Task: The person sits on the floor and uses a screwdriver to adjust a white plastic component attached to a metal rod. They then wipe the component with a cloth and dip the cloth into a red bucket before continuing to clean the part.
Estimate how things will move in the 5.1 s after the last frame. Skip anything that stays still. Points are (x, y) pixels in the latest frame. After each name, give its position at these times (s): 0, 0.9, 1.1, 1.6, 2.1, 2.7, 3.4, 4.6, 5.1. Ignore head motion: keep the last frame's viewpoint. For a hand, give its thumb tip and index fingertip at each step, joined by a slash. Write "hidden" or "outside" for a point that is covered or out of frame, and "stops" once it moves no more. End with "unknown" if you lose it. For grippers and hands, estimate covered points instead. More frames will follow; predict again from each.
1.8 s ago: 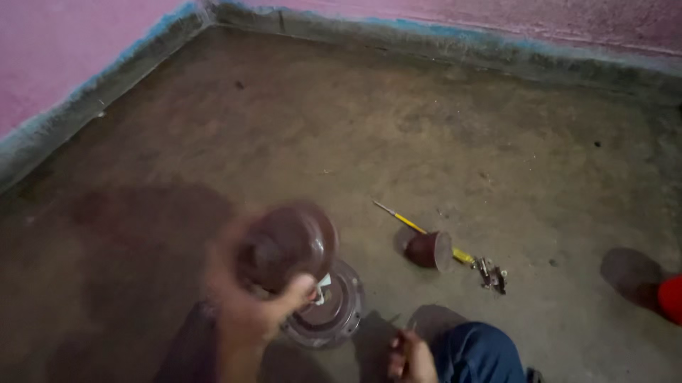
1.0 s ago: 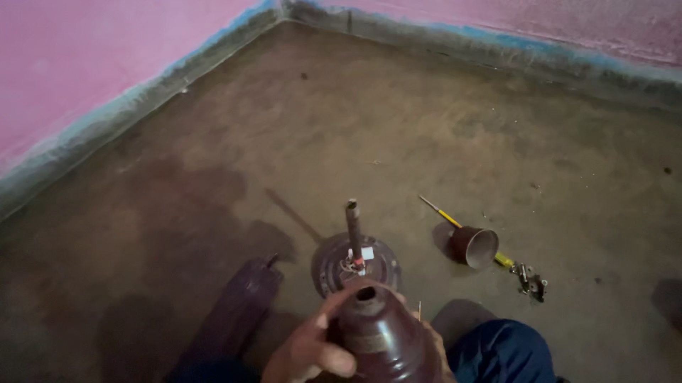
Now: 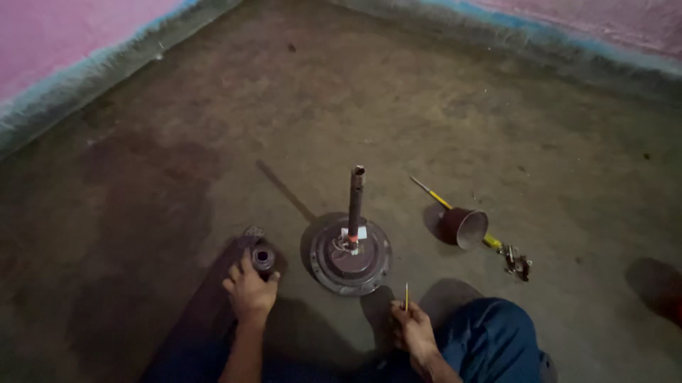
brown cone-shaped fan canopy: (262, 263) (284, 239) stops
small yellow tester screwdriver: (406, 300) (375, 274) (374, 265) stops
ceiling fan motor with metal rod: (351, 252) (348, 237) (352, 237) stops
left hand: (277, 278)/(245, 252) (347, 243)/(337, 228) (348, 243)/(343, 226) (350, 244)/(349, 227) (336, 236)/(343, 227) (336, 233)/(340, 227) (339, 238)/(346, 232) (348, 246)/(349, 229) (347, 247)/(348, 232)
right hand: (395, 307)/(390, 306) (379, 283)/(378, 276) (377, 273)/(379, 262) (372, 273)/(373, 263) (375, 270)/(375, 260) (375, 272)/(376, 263) (376, 268)/(377, 258) stops

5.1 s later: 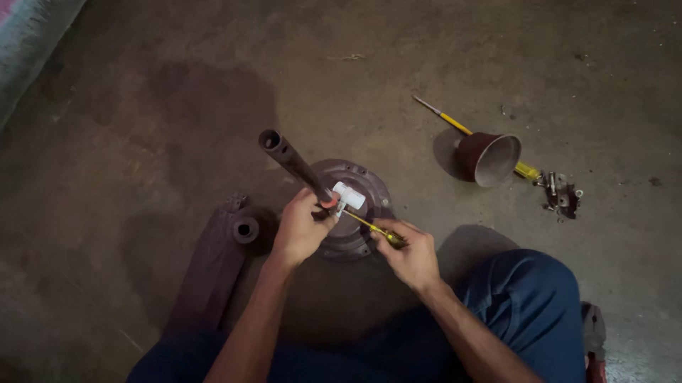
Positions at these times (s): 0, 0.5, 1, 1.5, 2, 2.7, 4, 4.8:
small yellow tester screwdriver: (376, 229) (376, 228) (366, 225) (369, 225) (425, 225) (440, 229) stops
ceiling fan motor with metal rod: (341, 209) (341, 209) (342, 209) (341, 213) (351, 206) (351, 207) (313, 227) (307, 186)
left hand: (337, 217)/(336, 197) (337, 218)/(337, 198) (340, 217)/(336, 198) (337, 218)/(335, 201) (325, 217)/(316, 191) (250, 352)/(283, 277) (246, 268)/(240, 248) (330, 216)/(288, 166)
right hand: (377, 236)/(376, 221) (376, 236)/(377, 222) (368, 237)/(371, 223) (369, 232)/(369, 222) (426, 238)/(433, 226) (356, 257)/(362, 230) (593, 291)/(604, 239) (336, 219)/(312, 196)

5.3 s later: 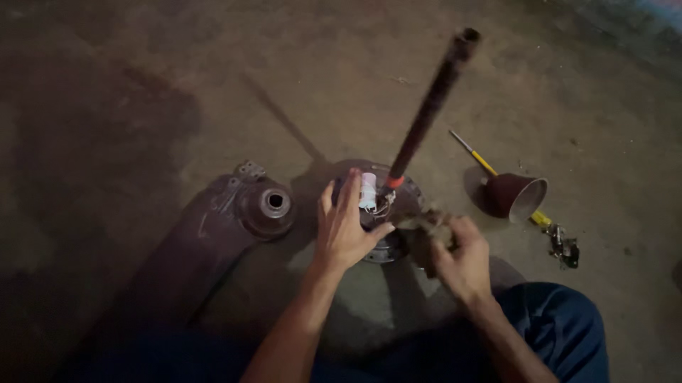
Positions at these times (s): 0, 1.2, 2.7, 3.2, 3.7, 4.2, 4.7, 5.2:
white cylindrical capacitor: (368, 190) hidden (359, 205) (363, 211) (369, 218) (370, 228) (376, 239) hidden
olive-brown cloth rag: (428, 234) (391, 203) (400, 193) (403, 195) (402, 196) (407, 202) (460, 252) (409, 255)
left hand: (391, 226)/(355, 166) (363, 215)/(376, 174) (370, 222)/(353, 180) (371, 229)/(357, 195) (382, 236)/(362, 209) (386, 244)/(359, 205) (384, 246)/(371, 235) (397, 255)/(401, 233)
right hand: (435, 237)/(435, 216) (398, 222)/(386, 201) (378, 194)/(385, 183) (381, 193)/(389, 188) (378, 197)/(388, 191) (385, 205)/(397, 202) (506, 233)/(481, 228) (435, 236)/(421, 223)

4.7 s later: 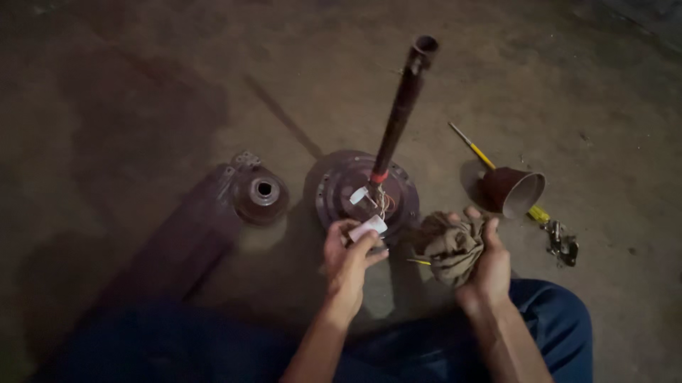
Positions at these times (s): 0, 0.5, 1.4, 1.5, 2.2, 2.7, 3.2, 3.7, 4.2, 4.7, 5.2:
white cylindrical capacitor: (368, 229) hidden hidden hidden hidden (393, 244) (386, 237) (378, 230) (384, 253) stops
olive-brown cloth rag: (451, 245) (396, 245) (395, 236) (395, 241) (393, 241) (395, 239) (397, 269) (381, 259) (413, 279) (370, 299) (398, 315)
left hand: (372, 236)/(361, 225) (385, 245)/(391, 224) (396, 238)/(389, 240) (389, 233)/(379, 231) (385, 229)/(390, 221) (385, 230)/(388, 218) (374, 231)/(381, 221) (367, 225)/(381, 219) (344, 270)/(352, 261) (335, 280)/(361, 293) (398, 318)/(408, 310)
right hand: (499, 226)/(473, 220) (423, 226)/(409, 213) (419, 201)/(407, 222) (421, 199)/(405, 218) (394, 234)/(399, 212) (402, 226)/(395, 220) (409, 273)/(402, 262) (401, 282)/(390, 263) (441, 263)/(421, 248) (359, 368)/(350, 328) (417, 302)/(415, 285)

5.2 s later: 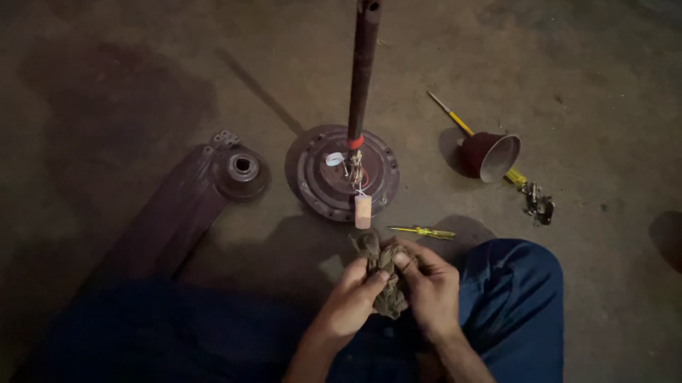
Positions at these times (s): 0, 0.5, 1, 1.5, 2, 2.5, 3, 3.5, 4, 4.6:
olive-brown cloth rag: (382, 271) (393, 261) (388, 267) (599, 255) outside outside (475, 196) (465, 205) (473, 192) (481, 199)
small red plastic bucket: hidden hidden hidden outside outside (680, 215) (502, 198) (491, 200) stops
left hand: (381, 274)/(391, 267) (390, 263)/(384, 239) (336, 238)/(359, 240) (419, 297)/(424, 281) (358, 289)/(355, 285) (350, 275)/(353, 273) (352, 260)/(360, 258) (353, 254)/(364, 252) (357, 249)/(368, 252) (359, 253)/(366, 250)
right hand: (398, 258)/(396, 243) (417, 248)/(412, 227) (440, 229)/(404, 231) (649, 256)/(621, 242) outside (661, 249)/(674, 237) (459, 206)/(476, 209) (468, 211)/(464, 204) (476, 209)/(477, 207) (476, 205)/(477, 199)

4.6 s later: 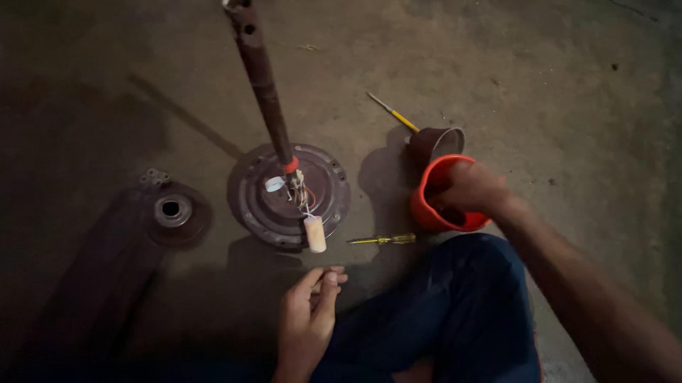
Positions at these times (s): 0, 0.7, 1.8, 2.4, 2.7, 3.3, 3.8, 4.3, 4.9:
olive-brown cloth rag: (442, 191) (430, 188) (435, 188) (440, 193) (434, 193) (433, 196) (428, 186) (433, 191) hidden
right hand: (439, 198)/(438, 192) (429, 197)/(430, 192) (436, 198)/(442, 195) (449, 191)/(434, 186) (434, 198)/(446, 198) (425, 190)/(439, 189) (430, 194)/(433, 202) (428, 195)/(429, 186) (431, 205)/(436, 207)

